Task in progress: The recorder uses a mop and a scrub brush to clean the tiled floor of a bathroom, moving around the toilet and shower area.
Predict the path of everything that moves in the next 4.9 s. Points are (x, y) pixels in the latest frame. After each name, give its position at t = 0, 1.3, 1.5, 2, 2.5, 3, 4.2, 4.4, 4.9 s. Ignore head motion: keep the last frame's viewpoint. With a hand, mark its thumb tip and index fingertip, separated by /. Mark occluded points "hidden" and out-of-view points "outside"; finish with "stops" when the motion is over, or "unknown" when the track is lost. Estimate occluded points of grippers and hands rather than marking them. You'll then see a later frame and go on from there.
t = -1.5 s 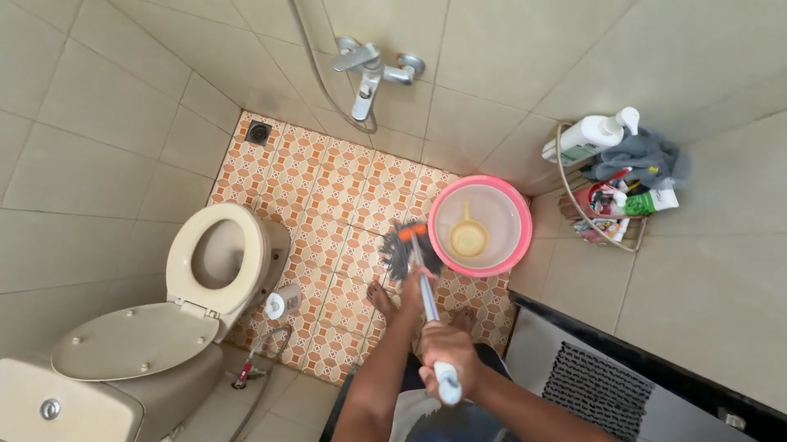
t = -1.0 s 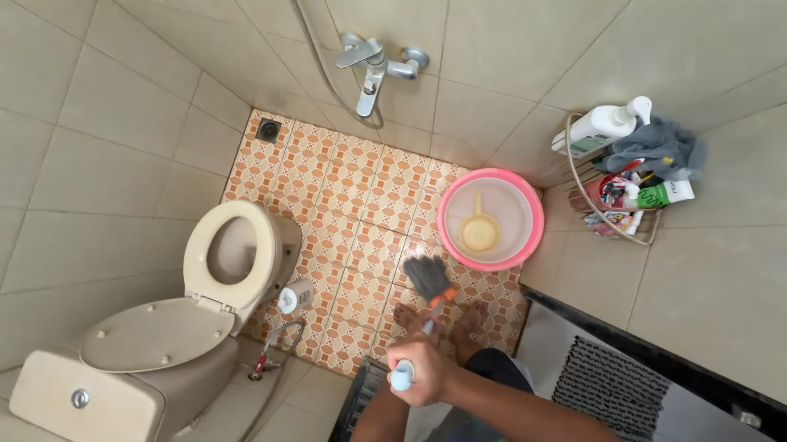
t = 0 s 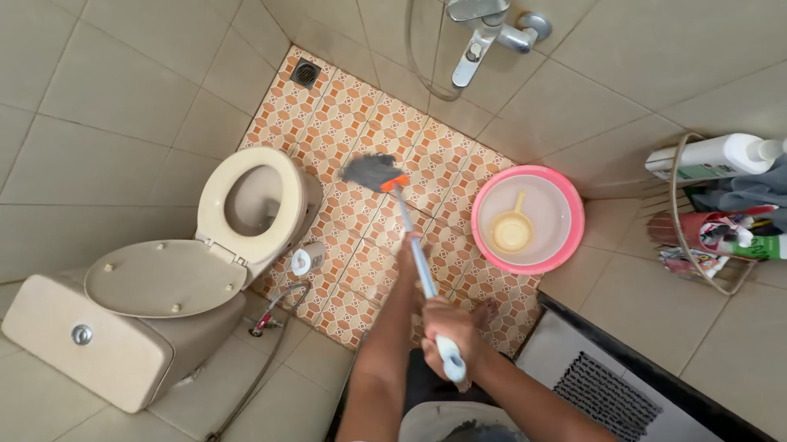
gray string mop with blue handle: (416, 249) (363, 238) (380, 192) (420, 210) (467, 193) (444, 195) (380, 240) (384, 251) (387, 273)
pink-rimmed plastic basin: (528, 220) (528, 220) (528, 220) (528, 220) (519, 227) (504, 220) (408, 169) stops
left hand: (412, 233)/(418, 236) (384, 215)/(386, 224) (400, 202)/(402, 212) (434, 200)/(432, 214) (477, 195)/(471, 206) (455, 201)/(454, 206) (389, 225)/(394, 232) (387, 236)/(394, 243) (386, 257)/(393, 262)
right hand: (425, 339)/(440, 341) (420, 272)/(416, 235) (420, 241)/(418, 223) (538, 215)/(553, 206) (553, 234)/(572, 225) (553, 229)/(566, 220) (453, 163)/(459, 155) (450, 159)/(458, 150) (445, 170)/(447, 171)

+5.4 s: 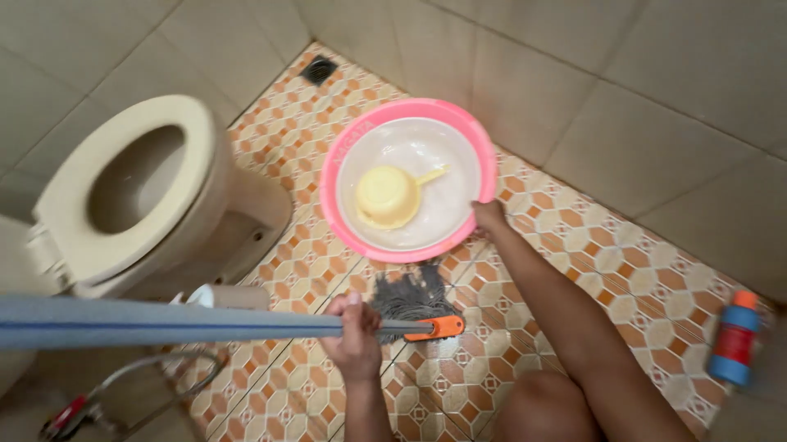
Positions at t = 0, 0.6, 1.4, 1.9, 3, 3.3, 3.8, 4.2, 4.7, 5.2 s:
gray string mop with blue handle: (326, 325) (519, 254) (645, 244) (606, 231) hidden hidden hidden hidden hidden hidden
blue cleaner bottle with orange cap: (734, 340) (741, 320) (769, 306) (764, 293) stops
left hand: (350, 297)/(358, 320) (565, 253)/(553, 280) (672, 246)/(657, 267) (632, 230)/(620, 257) unknown
right hand: (471, 202)/(472, 204) (712, 320)/(773, 318) (740, 298)/(774, 310) (618, 297)/(616, 303) unknown

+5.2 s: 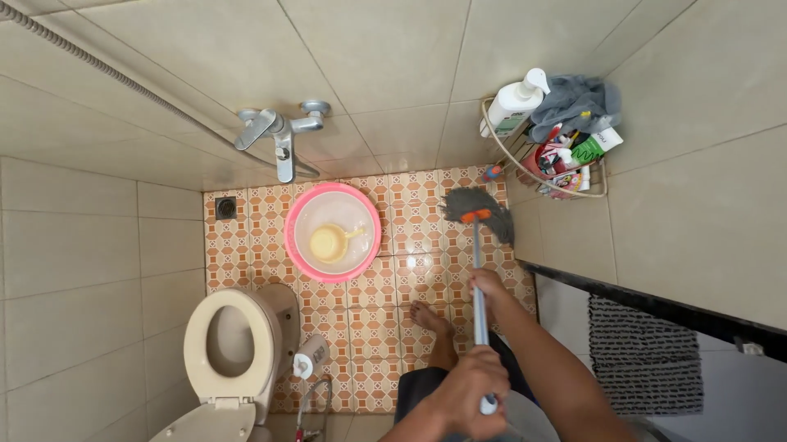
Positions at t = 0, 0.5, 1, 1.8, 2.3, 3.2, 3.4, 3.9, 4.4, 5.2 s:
gray string mop with blue handle: (478, 295) (474, 283) (407, 277) (485, 289) (404, 314) (399, 268) (407, 262) (409, 245) (409, 248) (454, 277)
blue cleaner bottle with orange cap: (493, 171) (493, 171) (493, 171) (493, 171) (493, 171) (493, 171) (493, 171) (486, 170) (439, 171) (444, 168)
left hand: (496, 417)/(485, 407) (488, 393)/(478, 386) (429, 381)/(422, 377) (499, 396)/(485, 390) (450, 404)/(435, 400) (386, 264)/(391, 273) (421, 244)/(428, 249) (421, 233)/(426, 242) (421, 236)/(427, 244) (424, 315)/(419, 324)
right hand: (472, 273)/(468, 275) (469, 257)/(466, 259) (397, 257)/(397, 253) (487, 275)/(485, 277) (396, 302)/(397, 302) (430, 243)/(433, 255) (473, 207)/(481, 204) (489, 167)/(490, 158) (438, 171)/(439, 166) (453, 264)/(448, 267)

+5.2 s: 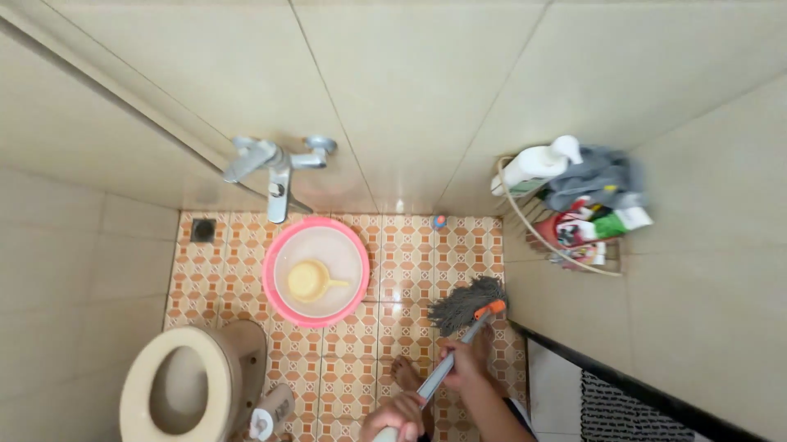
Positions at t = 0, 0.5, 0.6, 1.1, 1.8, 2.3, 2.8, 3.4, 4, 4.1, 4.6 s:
gray string mop with blue handle: (450, 360) (476, 372) (475, 368) (511, 358) (521, 381) (525, 372) (526, 435) (566, 362) outside outside outside
left hand: (416, 420)/(409, 431) outside outside outside outside outside outside outside outside outside outside
right hand: (447, 337)/(440, 339) (466, 352)/(462, 355) (461, 370)/(459, 373) (491, 354)/(490, 353) (499, 384)/(503, 361) (498, 358)/(498, 352) (495, 426)/(491, 401) (505, 334)/(512, 350) outside outside (499, 407)/(499, 420)

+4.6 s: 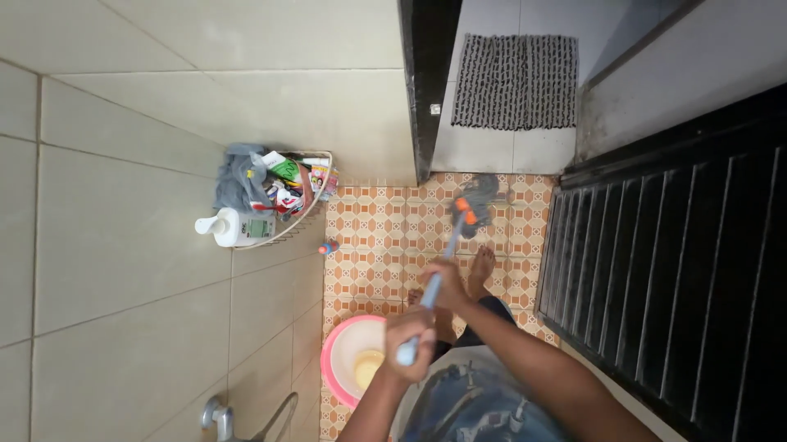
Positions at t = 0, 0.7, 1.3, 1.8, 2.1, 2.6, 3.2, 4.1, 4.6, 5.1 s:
gray string mop with blue handle: (445, 260) (438, 260) (528, 251) (366, 273) (333, 268) (470, 269) (425, 284) (469, 286) (351, 314) (468, 291)
left hand: (431, 333)/(425, 340) (493, 342)/(485, 340) (523, 326)/(518, 327) (392, 348)/(386, 352) (368, 334)/(364, 337) (506, 369)/(498, 366) (438, 377)/(430, 381) (524, 375)/(511, 371) (391, 392)/(382, 397) (491, 381)/(481, 378)
right hand: (422, 280)/(430, 281) (425, 263)/(434, 273) (508, 253)/(513, 261) (358, 278)/(371, 281) (330, 279)/(342, 279) (463, 269)/(469, 282) (413, 287)/(412, 294) (464, 280)/(470, 293) (364, 311)/(371, 318) (465, 282)/(464, 293)

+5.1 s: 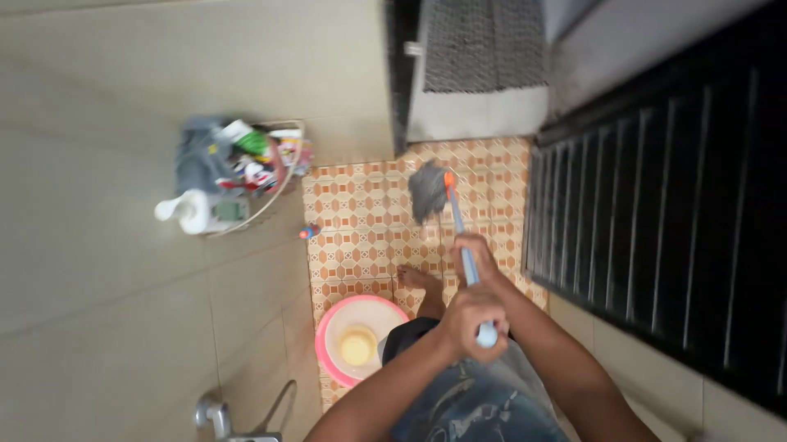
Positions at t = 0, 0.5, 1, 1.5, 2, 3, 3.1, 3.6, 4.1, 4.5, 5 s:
gray string mop with blue handle: (465, 249) (557, 299) (558, 364) (526, 233) (421, 246) (479, 202) (503, 194) (450, 237) (366, 358) (333, 376) (363, 356)
left hand: (502, 333)/(492, 330) (572, 390)/(564, 388) (583, 418)/(570, 419) (548, 317)/(536, 317) (440, 338)/(433, 339) (539, 268)/(533, 270) (573, 256)/(564, 257) (500, 286)/(497, 291) (371, 418)/(379, 419) (318, 399)/(326, 402) (354, 339)/(365, 334)
right hand: (459, 244)/(458, 256) (526, 292)/(530, 305) (516, 353)/(526, 352) (491, 234)/(496, 237) (401, 262)/(410, 262) (463, 224)/(465, 223) (485, 211)/(492, 214) (440, 247)/(447, 248) (403, 358)/(390, 352) (370, 376)/(362, 379) (358, 274)/(348, 269)

